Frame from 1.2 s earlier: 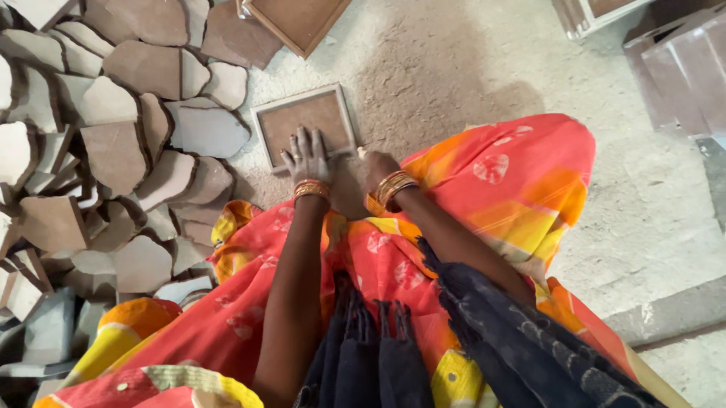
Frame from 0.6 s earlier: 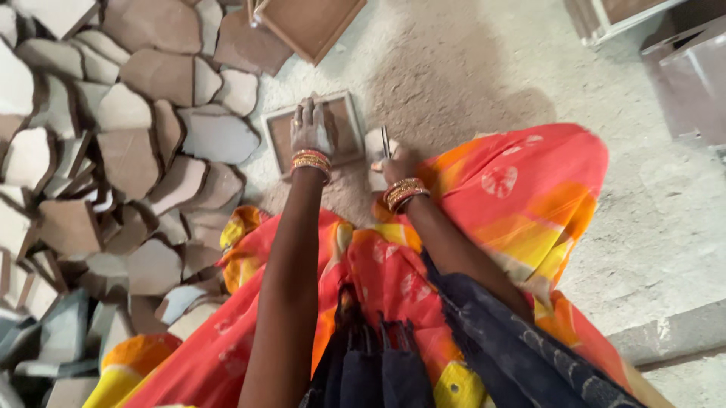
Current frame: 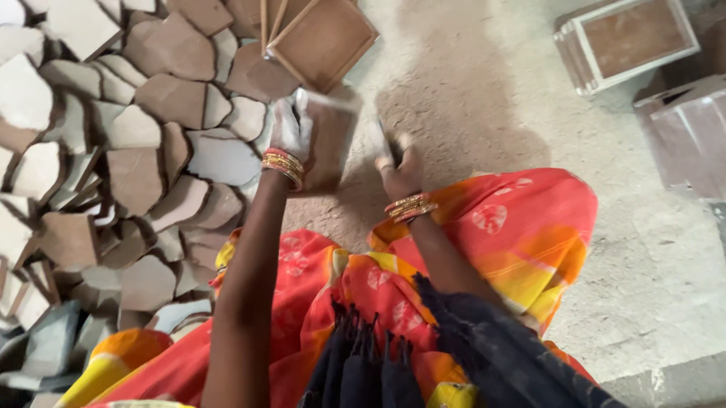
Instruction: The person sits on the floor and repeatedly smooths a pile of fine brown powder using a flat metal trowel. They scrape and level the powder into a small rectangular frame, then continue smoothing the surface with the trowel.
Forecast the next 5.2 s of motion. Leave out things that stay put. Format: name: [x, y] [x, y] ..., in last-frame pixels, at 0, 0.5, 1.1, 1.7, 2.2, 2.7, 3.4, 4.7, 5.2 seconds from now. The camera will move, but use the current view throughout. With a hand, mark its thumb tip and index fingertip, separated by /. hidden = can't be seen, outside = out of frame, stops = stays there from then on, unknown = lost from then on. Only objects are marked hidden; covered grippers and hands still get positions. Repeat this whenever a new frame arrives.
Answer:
rectangular brown tile with grey frame rim: [323, 142] [331, 130] [324, 146] [319, 147] [339, 152] [314, 163] [338, 156] [338, 174] [333, 170]
flat metal scraper blade: [386, 136] [335, 99] [329, 105] [325, 110] [357, 96] [347, 114] hidden [336, 161] [340, 155]
left hand: [309, 111]/[299, 96] [337, 151]/[322, 119] [337, 168]/[332, 146] [325, 174]/[328, 166] [335, 188]/[343, 164] [312, 200]/[312, 184] [318, 197]/[319, 191] [322, 205]/[325, 205] [315, 203]/[321, 199]
right hand: [379, 152]/[384, 138] [349, 152]/[336, 123] [342, 161]/[321, 127] [346, 141]/[342, 128] [373, 127]/[353, 98] [366, 136]/[354, 120] [338, 196]/[318, 179] [353, 165]/[334, 141] [373, 150]/[371, 147]

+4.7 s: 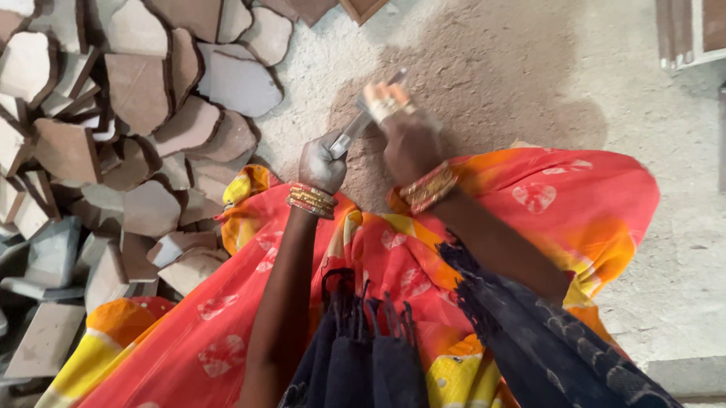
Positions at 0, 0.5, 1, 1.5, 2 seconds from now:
flat metal scraper blade: [368, 104] [371, 97] [375, 92] [401, 60] [404, 84]
left hand: [341, 150]/[344, 151] [333, 147]/[340, 143] [337, 148]/[343, 147] [334, 143]/[333, 141] [315, 111]/[308, 110]
right hand: [386, 112]/[369, 80] [406, 96]/[403, 91] [392, 113]/[393, 105] [412, 86]/[414, 79] [424, 102]/[419, 94]

